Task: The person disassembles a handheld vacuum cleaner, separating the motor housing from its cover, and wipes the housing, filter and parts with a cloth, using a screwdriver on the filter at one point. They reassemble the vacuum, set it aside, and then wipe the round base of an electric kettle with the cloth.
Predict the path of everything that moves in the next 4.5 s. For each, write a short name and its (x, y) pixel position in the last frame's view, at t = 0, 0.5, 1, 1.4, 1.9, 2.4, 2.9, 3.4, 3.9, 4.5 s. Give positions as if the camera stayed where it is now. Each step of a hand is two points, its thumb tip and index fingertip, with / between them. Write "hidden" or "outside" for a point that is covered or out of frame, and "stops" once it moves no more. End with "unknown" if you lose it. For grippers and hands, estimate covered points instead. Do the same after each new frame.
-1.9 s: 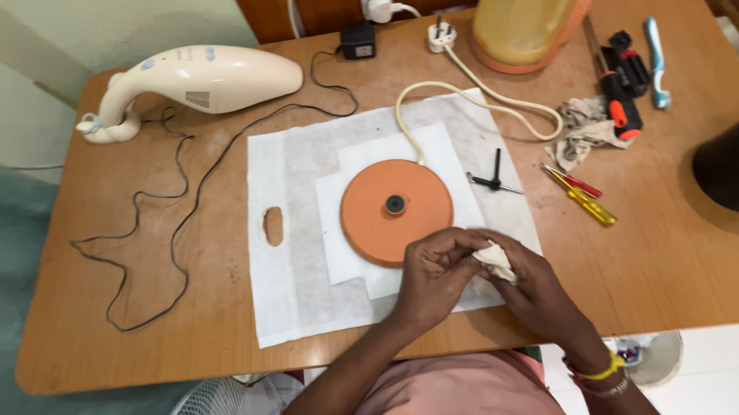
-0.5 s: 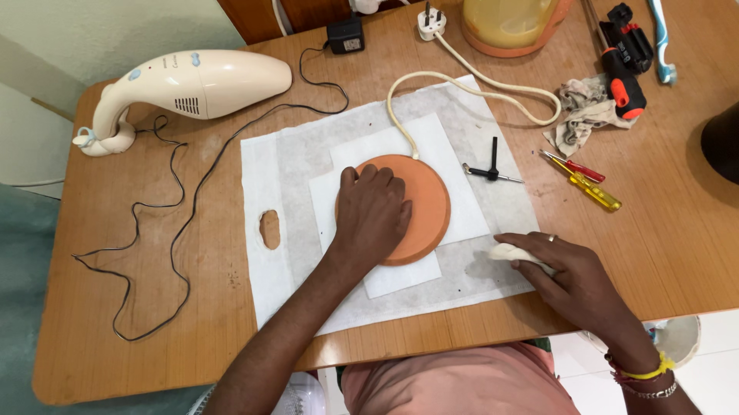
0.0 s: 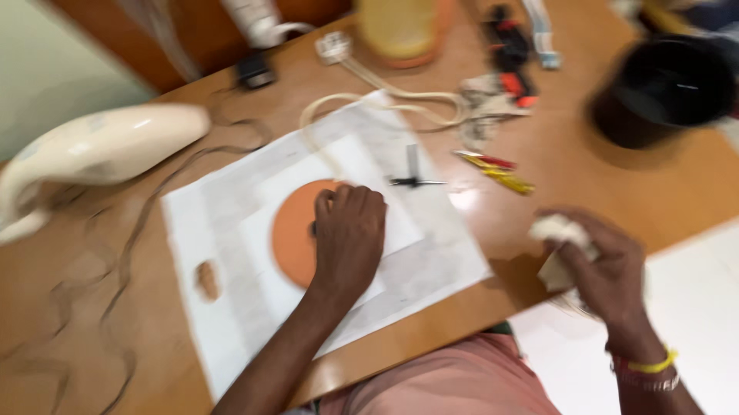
off-white wiping cloth: (561, 242) outside (716, 80) (683, 84) outside (571, 128) (398, 197) (372, 203) (382, 247) (398, 251)
left hand: (382, 216)/(384, 213) (419, 233)/(420, 193) (278, 210)/(277, 200) (278, 211)/(279, 206) (284, 212)/(283, 207) (314, 222)/(298, 199) (339, 246)/(329, 220) (338, 249)/(332, 225) (339, 250)/(333, 227) (326, 240)/(332, 221)
right hand: (565, 239)/(554, 214) (684, 90)/(674, 78) (667, 95)/(657, 83) (678, 90)/(667, 72) (699, 53)/(704, 56) (554, 120)/(547, 107) (374, 207)/(360, 196) (368, 226)/(346, 217) (366, 240)/(342, 231) (384, 267)/(356, 258)

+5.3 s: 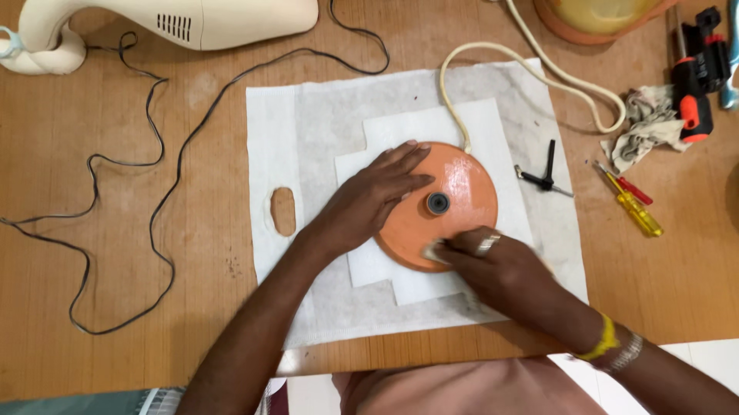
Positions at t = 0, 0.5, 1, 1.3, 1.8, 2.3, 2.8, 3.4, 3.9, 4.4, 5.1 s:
off-white wiping cloth: (462, 263) (500, 255) (487, 223) (480, 274) (485, 244) (468, 211) (497, 241) (489, 270) (492, 239) (477, 259) (470, 265)
left hand: (406, 195)/(431, 179) (403, 185)/(425, 148) (393, 189)/(402, 154) (390, 191)/(399, 155) (389, 187)/(399, 154) (391, 185)/(401, 155) (397, 189)/(403, 160) (398, 188)/(402, 160) (396, 188)/(403, 156) (400, 189)/(418, 155) (425, 182)/(430, 145)
right hand: (459, 253)/(435, 236) (469, 213)/(456, 201) (470, 174)/(456, 158) (483, 255)/(463, 235) (470, 225)/(450, 208) (437, 159)/(420, 143) (468, 188)/(451, 167) (488, 246)/(466, 227) (477, 215)/(457, 197) (446, 269)/(422, 258) (460, 299)/(434, 281)

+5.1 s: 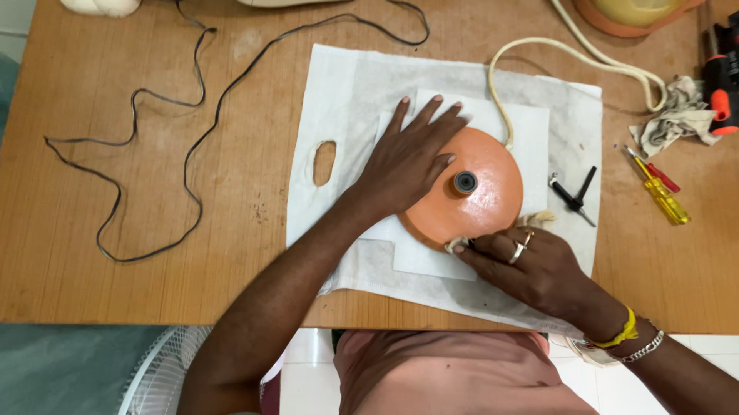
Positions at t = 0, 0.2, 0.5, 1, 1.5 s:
off-white wiping cloth: (497, 234) (490, 239) (496, 238) (510, 247) (506, 246)
left hand: (453, 157)/(462, 121) (452, 157)/(469, 127) (450, 155)/(467, 127) (449, 156)/(465, 128) (444, 144)/(458, 116)
right hand: (484, 270)/(459, 248) (464, 270)/(438, 245) (456, 271)/(431, 242) (456, 271)/(431, 243) (442, 251)/(424, 227)

